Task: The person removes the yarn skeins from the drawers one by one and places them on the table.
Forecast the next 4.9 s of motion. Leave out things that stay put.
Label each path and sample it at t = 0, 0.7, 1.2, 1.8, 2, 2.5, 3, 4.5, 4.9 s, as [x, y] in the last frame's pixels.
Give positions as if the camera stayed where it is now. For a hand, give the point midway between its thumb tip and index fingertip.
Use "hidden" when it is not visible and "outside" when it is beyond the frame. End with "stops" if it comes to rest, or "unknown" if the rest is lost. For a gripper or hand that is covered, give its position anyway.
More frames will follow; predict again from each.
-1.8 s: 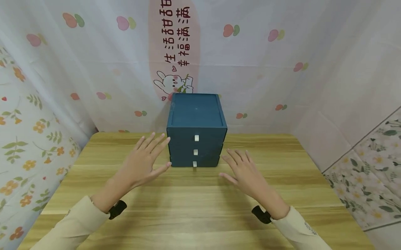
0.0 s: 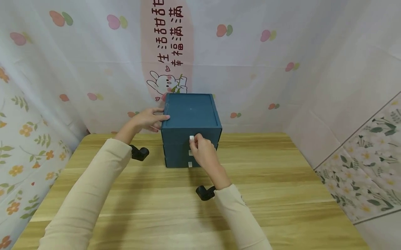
top blue drawer with white tab: [192, 137] [192, 136] [191, 142] [192, 147] [193, 148] [193, 153] [192, 157] [196, 164] [196, 164]
right hand: [194, 143] [193, 143] [193, 150] [194, 159] [195, 161] [194, 171] [193, 177] [205, 183] [197, 156]

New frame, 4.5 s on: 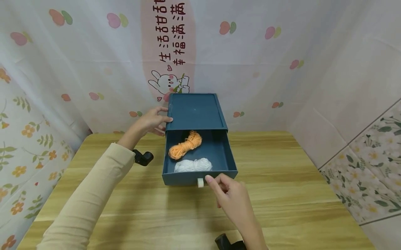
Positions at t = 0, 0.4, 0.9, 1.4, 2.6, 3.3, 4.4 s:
white yarn skein: [193, 166] [193, 166] [193, 166] [195, 166] [244, 146] [247, 171] [239, 171]
right hand: [209, 185] [201, 158] [198, 164] [202, 165] [254, 149] [254, 170] [242, 171]

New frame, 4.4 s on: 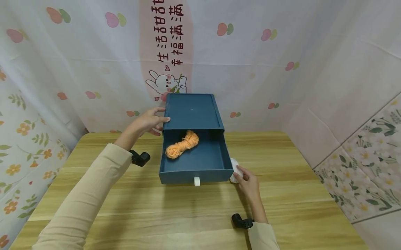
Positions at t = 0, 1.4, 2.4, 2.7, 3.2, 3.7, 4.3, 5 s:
orange yarn skein: [182, 145] [182, 145] [180, 149] [180, 148] [183, 144] [212, 140] [245, 149] [246, 165]
right hand: [238, 171] [182, 152] [182, 162] [183, 159] [188, 151] [220, 147] [254, 155] [255, 170]

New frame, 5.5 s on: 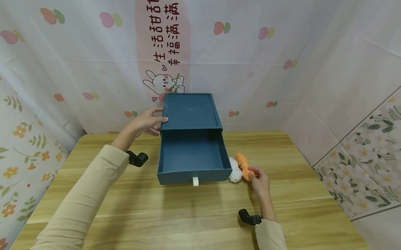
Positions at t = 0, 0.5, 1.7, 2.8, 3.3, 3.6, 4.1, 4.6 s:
top blue drawer with white tab: [194, 164] [194, 164] [194, 164] [194, 164] [194, 164] [195, 163] [193, 155] [192, 145]
right hand: [252, 172] [251, 173] [251, 172] [197, 187] [195, 188] [195, 186] [193, 173] [192, 154]

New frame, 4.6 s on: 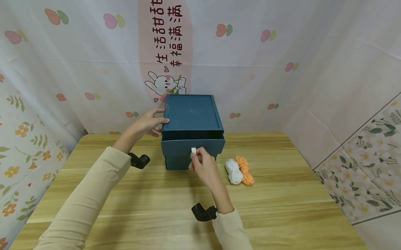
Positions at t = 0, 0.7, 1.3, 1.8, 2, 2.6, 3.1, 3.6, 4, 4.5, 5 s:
middle blue drawer with white tab: hidden [192, 154] [192, 154] [192, 153] [192, 155] [192, 161] [192, 167] [192, 173] [193, 176] stops
right hand: [193, 156] [192, 145] [197, 157] [191, 160] [191, 163] [192, 176] [192, 186] [192, 197] [193, 203] [200, 191] [203, 170]

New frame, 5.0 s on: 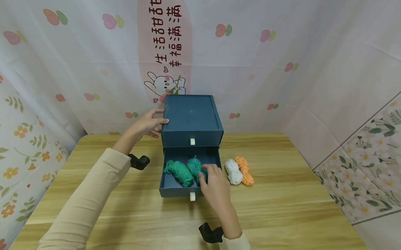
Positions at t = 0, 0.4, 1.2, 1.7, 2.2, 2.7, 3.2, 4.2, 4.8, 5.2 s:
green yarn skein: [197, 169] [196, 170] [192, 175] [190, 175] [197, 170] [213, 158] [254, 159] [254, 168] stops
right hand: [202, 170] [203, 174] [198, 178] [192, 186] [198, 177] [222, 164] [261, 166] [258, 174] [261, 169] [254, 161]

